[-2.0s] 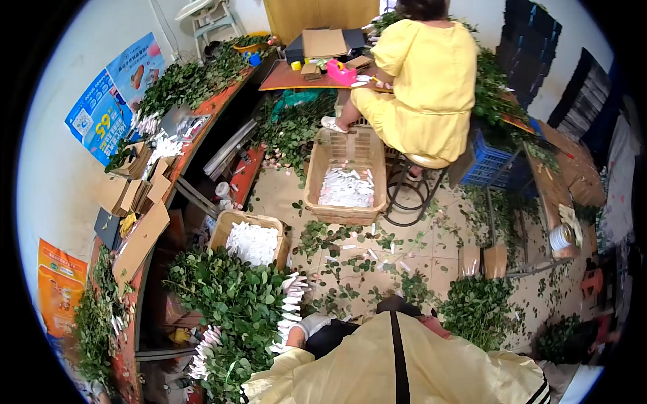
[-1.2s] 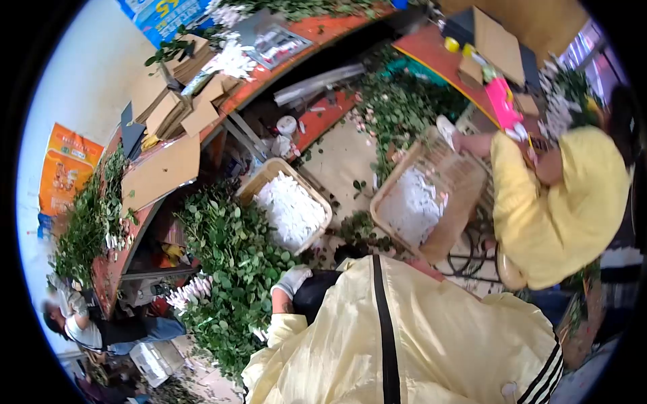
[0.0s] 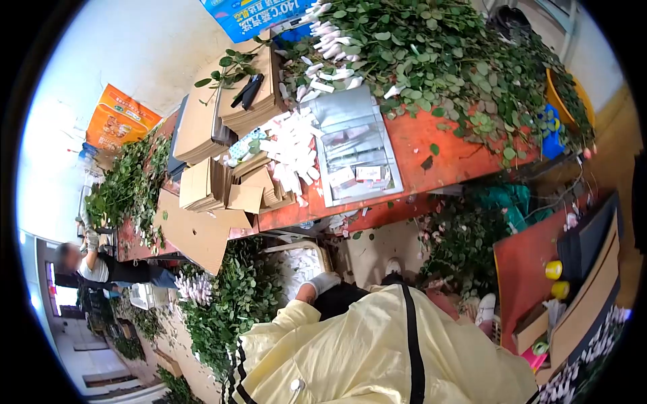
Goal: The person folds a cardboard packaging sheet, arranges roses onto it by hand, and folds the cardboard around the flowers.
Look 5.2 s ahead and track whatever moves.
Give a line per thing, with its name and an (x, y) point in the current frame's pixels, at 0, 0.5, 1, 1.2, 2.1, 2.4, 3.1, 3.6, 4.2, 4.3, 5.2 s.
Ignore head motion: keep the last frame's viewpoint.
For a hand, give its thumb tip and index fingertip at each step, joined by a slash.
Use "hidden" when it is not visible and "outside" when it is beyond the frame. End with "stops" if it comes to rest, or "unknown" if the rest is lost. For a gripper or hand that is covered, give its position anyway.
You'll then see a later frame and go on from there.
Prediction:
leafy rose stem: (233, 67) (233, 67) (233, 67) (233, 67) (233, 67) (233, 67) (233, 67) (233, 67) (244, 61) (243, 56) (275, 124)
left hand: (339, 282)/(340, 284) (317, 252)/(319, 254) (295, 244)/(299, 246) (296, 250)/(300, 252) (301, 231)/(304, 234) (309, 244)/(312, 248) (202, 144)/(207, 144) (205, 93)/(206, 95) (226, 81)/(228, 83) (220, 78)/(223, 80) (258, 183)/(273, 170)
right hand: (416, 293)/(422, 287) (353, 213)/(347, 195) (267, 134)/(268, 123) (270, 129)/(270, 122) (478, 178)/(478, 171) (450, 134)/(443, 124) (346, 141)/(335, 124) (350, 127)/(350, 111) (349, 115)/(340, 103) (353, 119)/(345, 106) (313, 94)/(296, 99)

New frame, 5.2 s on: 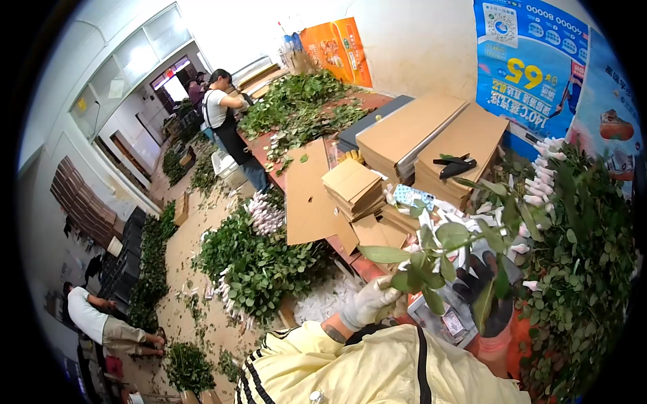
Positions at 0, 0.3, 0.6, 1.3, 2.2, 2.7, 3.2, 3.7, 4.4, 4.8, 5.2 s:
leafy rose stem: (450, 247) (475, 282) (442, 335) (419, 395) hidden hidden hidden hidden hidden hidden hidden
left hand: (396, 285)/(412, 281) (408, 312)/(425, 301) (401, 328)/(416, 318) (386, 370)/(393, 369) unknown
right hand: (492, 283)/(481, 263) (484, 303)/(478, 283) (468, 349)/(473, 326) (427, 402)/(436, 387) (448, 300)/(440, 292) (442, 301)/(434, 294) (439, 307)/(432, 301) (439, 316)/(434, 310) (438, 403)/(441, 401) (479, 375)/(486, 366) (465, 296)/(482, 276)

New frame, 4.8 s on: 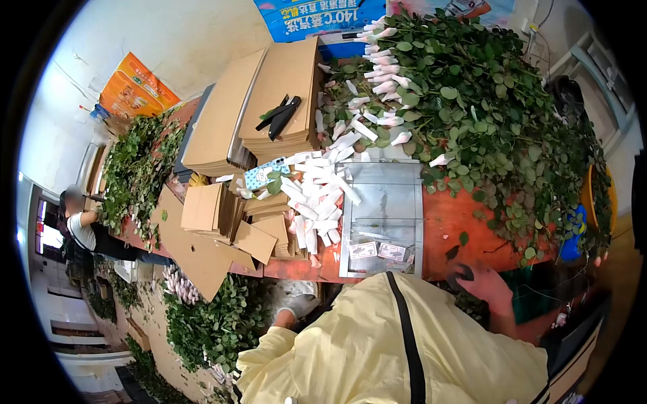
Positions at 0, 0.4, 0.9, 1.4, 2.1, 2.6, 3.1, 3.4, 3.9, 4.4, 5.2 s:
small green leaf sprig: (274, 183) (274, 183) (276, 176) (242, 170) (292, 306) hidden hidden hidden hidden hidden hidden
left hand: (316, 300)/(313, 303) (279, 248)/(279, 239) (273, 185)/(268, 183) (242, 190)/(241, 185) (291, 317)/(290, 317) (306, 279)/(307, 272) (342, 258)/(338, 241) (318, 210)/(320, 186) (332, 197)/(335, 179) (331, 179)/(333, 159) (405, 225)/(402, 221)
right hand: (457, 282)/(457, 268) (375, 232)/(375, 204) (370, 231)/(373, 210) (377, 232)/(375, 208) (377, 226)/(374, 204) (379, 235)/(380, 209) (391, 225)/(391, 209) (391, 227)/(390, 209) (389, 230)/(389, 209) (387, 229)/(385, 218) (414, 46)/(408, 33)

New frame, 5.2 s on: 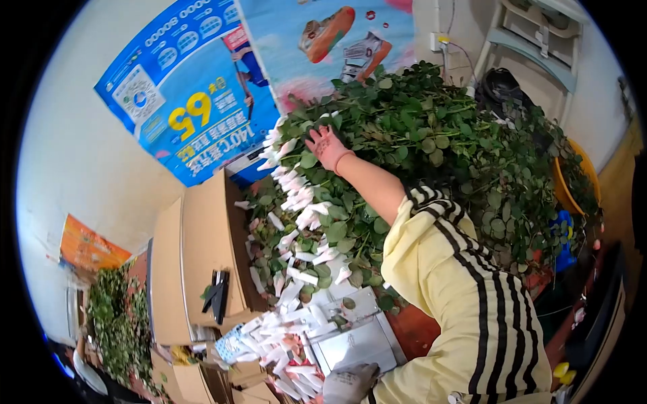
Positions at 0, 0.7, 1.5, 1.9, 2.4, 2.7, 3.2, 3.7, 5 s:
long corrugated cardboard sheet: (168, 273) (168, 273) (168, 273) (168, 273) (176, 280) (158, 284) (144, 334) (83, 345) (361, 280)
bunch of roses with sleeved buds: (323, 136) (327, 88) (330, 147) hidden hidden hidden hidden hidden hidden
left hand: (372, 377)/(370, 369) (377, 378)/(374, 369) (371, 387)/(366, 367) outside outside outside outside/(123, 392) unknown
right hand: (319, 153)/(308, 138) (356, 98)/(346, 89) (437, 258)/(428, 230) (288, 390)/(251, 375) (187, 353)/(174, 335) (146, 349)/(146, 344) outside/(184, 391) (174, 277)/(144, 178) (252, 253)/(228, 217)

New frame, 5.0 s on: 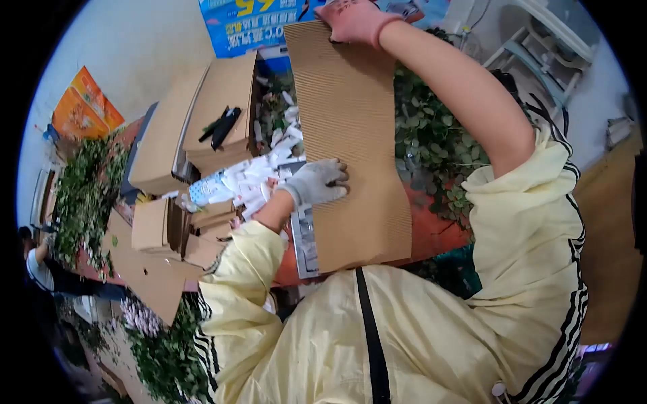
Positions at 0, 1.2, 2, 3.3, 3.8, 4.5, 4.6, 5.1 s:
long corrugated cardboard sheet: (351, 146) (336, 210) (327, 207) (333, 206) (333, 205) (334, 199) (334, 201) (338, 197)
single rose with a white bud sleeve: (373, 156) (373, 156) (376, 155) (380, 153) (380, 153) (377, 153) (377, 153) (384, 148)
left hand: (347, 190)/(348, 178) (308, 208)/(319, 199) stops
right hand: (329, 33)/(324, 14) (326, 216)/(313, 206) (386, 150)/(380, 144) (396, 174)/(392, 163) (396, 159)/(395, 156) (382, 167)/(381, 159) (375, 167)/(373, 159) (396, 150)/(389, 138)

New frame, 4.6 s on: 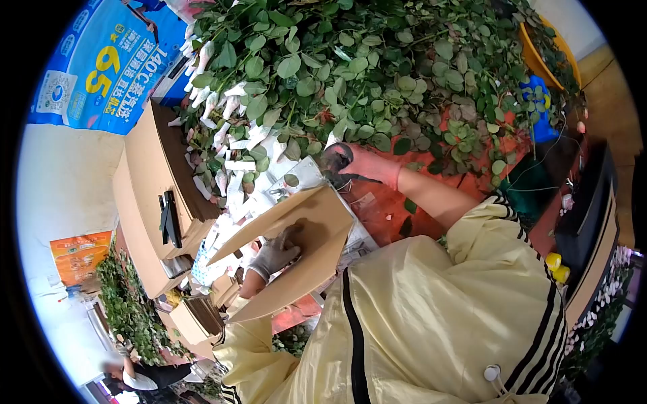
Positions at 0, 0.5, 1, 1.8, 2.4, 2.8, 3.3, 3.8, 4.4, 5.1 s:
long corrugated cardboard sheet: (310, 237) (311, 234) (311, 234) (258, 268) (258, 268) (258, 268) (258, 268) (291, 246) (294, 242) (300, 256)
small cardboard piece: (240, 320) (240, 320) (240, 320) (240, 320) (238, 319) (210, 322) (181, 302) (250, 232) (284, 258) (300, 238)
left hand: (294, 250)/(296, 228) (296, 250)/(298, 229) (295, 250)/(296, 232) (196, 318)/(179, 322) (256, 338)/(239, 315) (210, 341)/(200, 333) (168, 400)/(121, 356) (289, 284)/(285, 267) (300, 281)/(296, 265) (300, 285)/(296, 272)
right hand: (336, 167)/(329, 155) (347, 148)/(329, 132) (364, 131)/(354, 121) (426, 157)/(398, 136) (440, 189)/(414, 164) (427, 186)/(397, 158) (235, 321)/(175, 337) (267, 245)/(254, 228) (284, 271)/(249, 223) (302, 233)/(308, 232)

